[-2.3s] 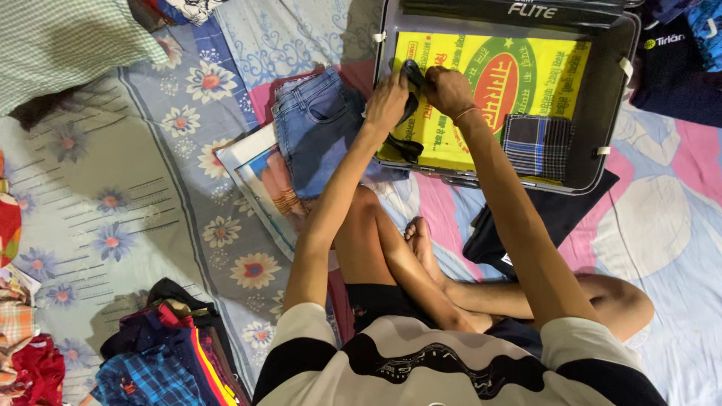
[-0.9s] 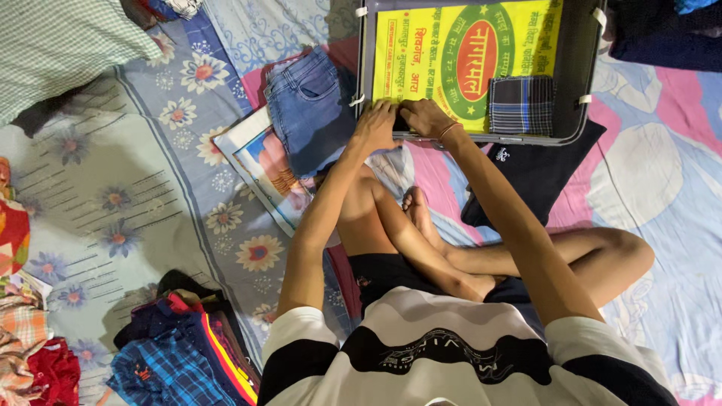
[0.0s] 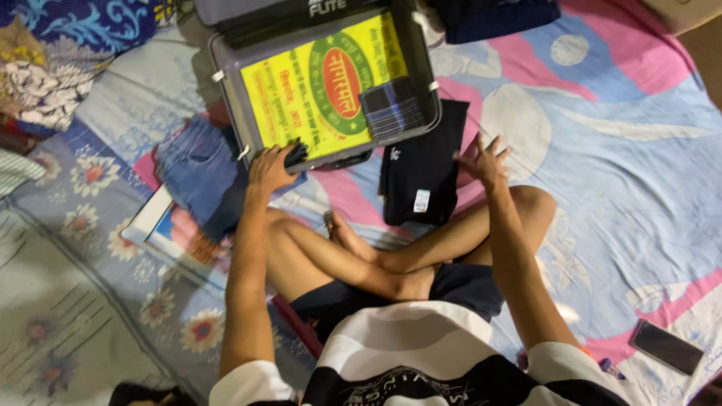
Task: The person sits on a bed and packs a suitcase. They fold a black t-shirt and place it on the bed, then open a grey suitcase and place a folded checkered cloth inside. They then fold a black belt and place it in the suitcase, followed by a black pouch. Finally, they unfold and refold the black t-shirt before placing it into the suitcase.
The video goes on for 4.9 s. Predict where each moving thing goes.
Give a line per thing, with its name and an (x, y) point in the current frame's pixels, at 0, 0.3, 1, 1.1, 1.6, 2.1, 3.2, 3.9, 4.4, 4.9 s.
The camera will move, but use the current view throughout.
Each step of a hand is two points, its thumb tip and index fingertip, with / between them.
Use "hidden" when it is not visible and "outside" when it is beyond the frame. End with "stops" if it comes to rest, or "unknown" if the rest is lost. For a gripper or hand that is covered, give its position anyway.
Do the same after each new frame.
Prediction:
black belt: (292, 157) (295, 157) (290, 150) (291, 160) (300, 156) (294, 157) (299, 145) (300, 137) stops
black and grey striped belt: (298, 151) (301, 151) (297, 145) (297, 153) (306, 151) (300, 153) (307, 139) (309, 121) (308, 127) (307, 127)
left hand: (298, 174)/(292, 144) (298, 174)/(295, 145) (295, 172)/(290, 143) (297, 177)/(292, 149) (309, 184)/(297, 145) (295, 165)/(291, 153) (295, 161)/(289, 145) (310, 137)/(294, 109) (306, 159)/(298, 113) (287, 155)/(292, 123)
right hand: (452, 157)/(480, 132) (453, 161)/(484, 126) (457, 158)/(486, 117) (459, 159)/(486, 118) (412, 128)/(417, 104) (369, 131)/(383, 94) (368, 115)/(378, 82) (361, 110)/(370, 87) (359, 107)/(368, 92) (358, 105)/(369, 100)

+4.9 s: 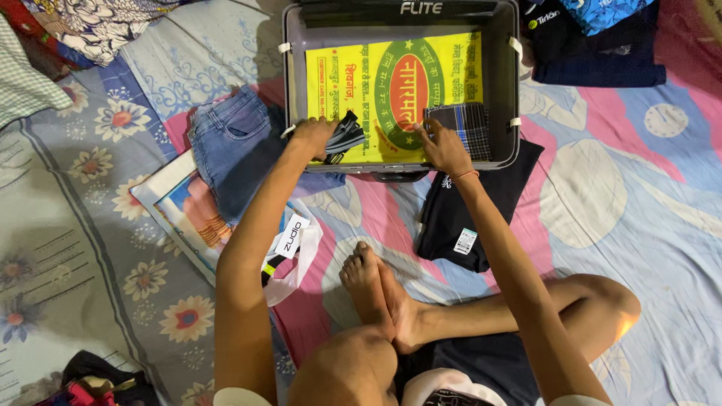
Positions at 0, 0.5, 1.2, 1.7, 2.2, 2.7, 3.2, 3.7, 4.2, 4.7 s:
black belt: (337, 142) (354, 141) (427, 106) (430, 99) (398, 109) (392, 119) (372, 124) (366, 105) (336, 109) (323, 146)
black and grey striped belt: (347, 132) (365, 134) (446, 98) (452, 92) (417, 119) (409, 122) (403, 124) (439, 127) (423, 122) (423, 122)
left hand: (320, 156)/(333, 124) (337, 150)/(349, 121) (423, 124)/(432, 83) (419, 84)/(429, 78) (408, 114)/(407, 93) (394, 114)/(395, 106) (369, 113)/(370, 103) (350, 99)/(359, 86) (333, 107)/(338, 98) (317, 152)/(319, 142)
right hand: (416, 126)/(427, 122) (404, 135)/(421, 105) (446, 99)/(446, 94) (446, 96)/(450, 87) (400, 154)/(414, 88) (394, 147)/(408, 119) (398, 134)/(404, 101) (446, 139)/(446, 98) (352, 135)/(353, 97) (342, 154)/(325, 145)

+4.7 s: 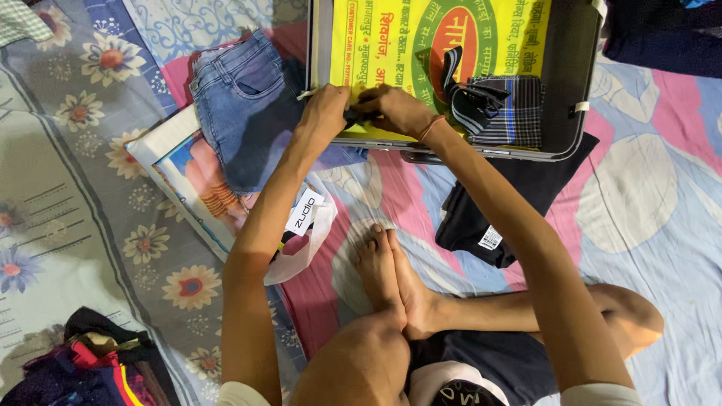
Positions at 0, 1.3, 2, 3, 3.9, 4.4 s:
black belt: (354, 114) (358, 122) (366, 93) stops
black and grey striped belt: (472, 99) (470, 96) (448, 109) (450, 121) (453, 117) (458, 126)
left hand: (341, 113)/(345, 103) (359, 91)/(365, 87) (408, 123)/(426, 98) (430, 131)/(447, 110) (441, 134)/(449, 104) (431, 133)/(454, 108)
right hand: (372, 123)/(353, 110) (451, 109)/(481, 69) (454, 126)/(457, 83) (464, 134)/(473, 112) (474, 129)/(471, 120) (478, 135)/(476, 117)

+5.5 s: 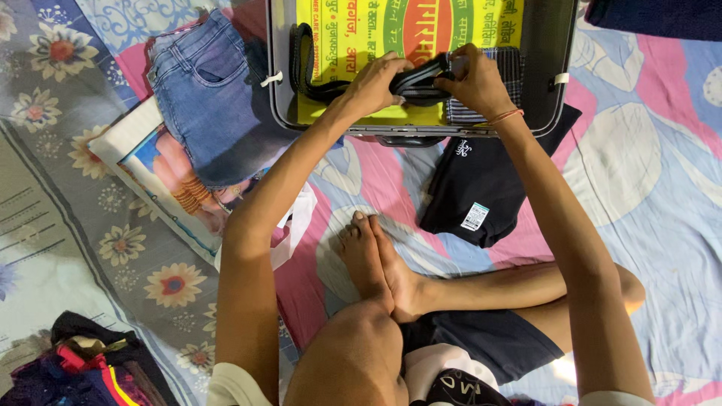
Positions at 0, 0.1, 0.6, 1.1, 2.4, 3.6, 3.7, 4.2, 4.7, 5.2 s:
black and grey striped belt: (421, 81) (420, 87) (430, 82) (406, 88) (414, 73) (386, 101) (388, 97) (405, 44) stops
folded checkered cloth: (486, 87) (486, 87) (486, 87) (486, 87) (486, 87) (473, 85) (467, 88) (457, 81) (457, 85) (503, 72)
left hand: (403, 104)/(410, 67) (404, 103)/(411, 71) (410, 102)/(419, 64) (373, 107)/(368, 78) (401, 100)/(391, 66) (373, 74)/(376, 72) (370, 61)/(376, 61) (376, 76)/(374, 65) (376, 79)/(372, 68) (458, 65)/(457, 48)
right hand: (439, 83)/(454, 59) (443, 82)/(451, 61) (438, 78)/(443, 70) (436, 79)/(445, 68) (445, 55)/(459, 51) (412, 80)/(419, 71) (436, 59)/(448, 47) (462, 79)/(483, 49) (447, 90)/(465, 50) outside

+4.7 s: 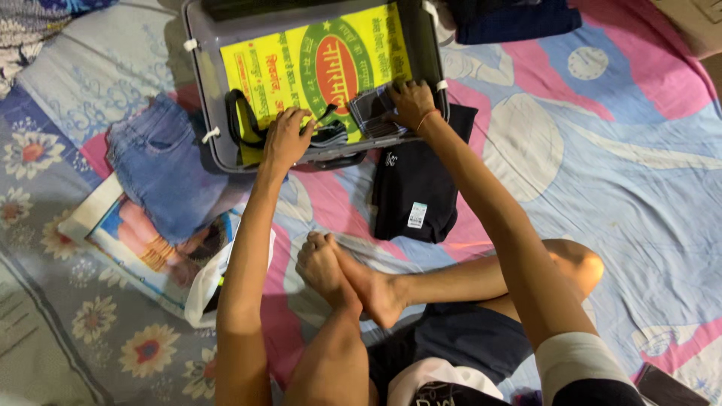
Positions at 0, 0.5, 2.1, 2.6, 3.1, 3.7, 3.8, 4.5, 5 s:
folded checkered cloth: (380, 111) (404, 95) (387, 55) stops
grey suitcase with yellow liner: (316, 74) (316, 74) (309, 30) (319, 43) (313, 56) stops
black t-shirt with blue print: hidden outside outside (511, 98) (432, 226) (445, 268) (443, 250) (421, 238) (435, 219)
left hand: (313, 120)/(309, 113) (378, 96)/(375, 84) (401, 101)/(392, 90) (458, 138)/(455, 100) (446, 213)/(435, 192) (423, 258)/(427, 225) (418, 248)/(428, 202) (402, 156)/(392, 160) (430, 176)/(434, 152)
right hand: (382, 119)/(387, 86) outside outside outside (399, 202)/(404, 174) (437, 225)/(433, 218) (449, 215)/(445, 210) (405, 234)/(433, 199) (468, 133)/(455, 140)

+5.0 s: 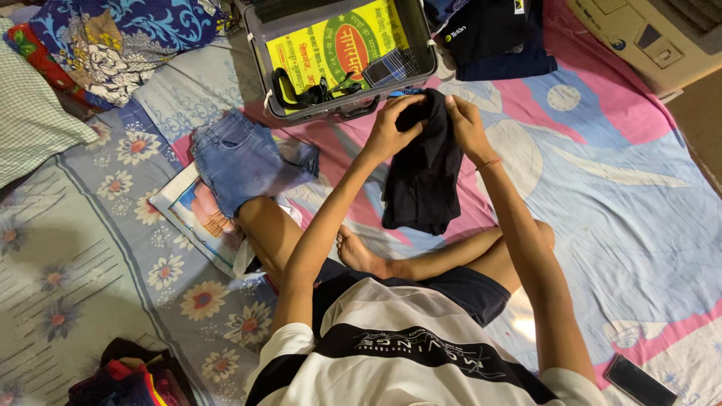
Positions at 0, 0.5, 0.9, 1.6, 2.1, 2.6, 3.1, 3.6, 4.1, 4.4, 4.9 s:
black t-shirt with blue print: (424, 152) (422, 154) (434, 136) (442, 123) (445, 131) (474, 134) (453, 134) (442, 135) (416, 146) (410, 137) (412, 129)
left hand: (420, 119)/(421, 99) (415, 90)/(416, 84) (405, 97)/(406, 84) (389, 61)/(381, 53) (378, 89)/(391, 62) (425, 129)/(417, 105) (357, 133)/(357, 115) (328, 80)/(319, 66) (415, 170)/(414, 147) (405, 192)/(398, 163) (404, 186)/(398, 159)
right hand: (446, 98)/(440, 108) (418, 125)/(426, 102) (470, 84)/(472, 79) (480, 92)/(493, 89) (507, 96)/(515, 80) (505, 92)/(508, 80) (559, 83)/(555, 76) (589, 69)/(609, 69) (427, 160)/(442, 135) (416, 177)/(432, 149) (420, 169)/(433, 145)

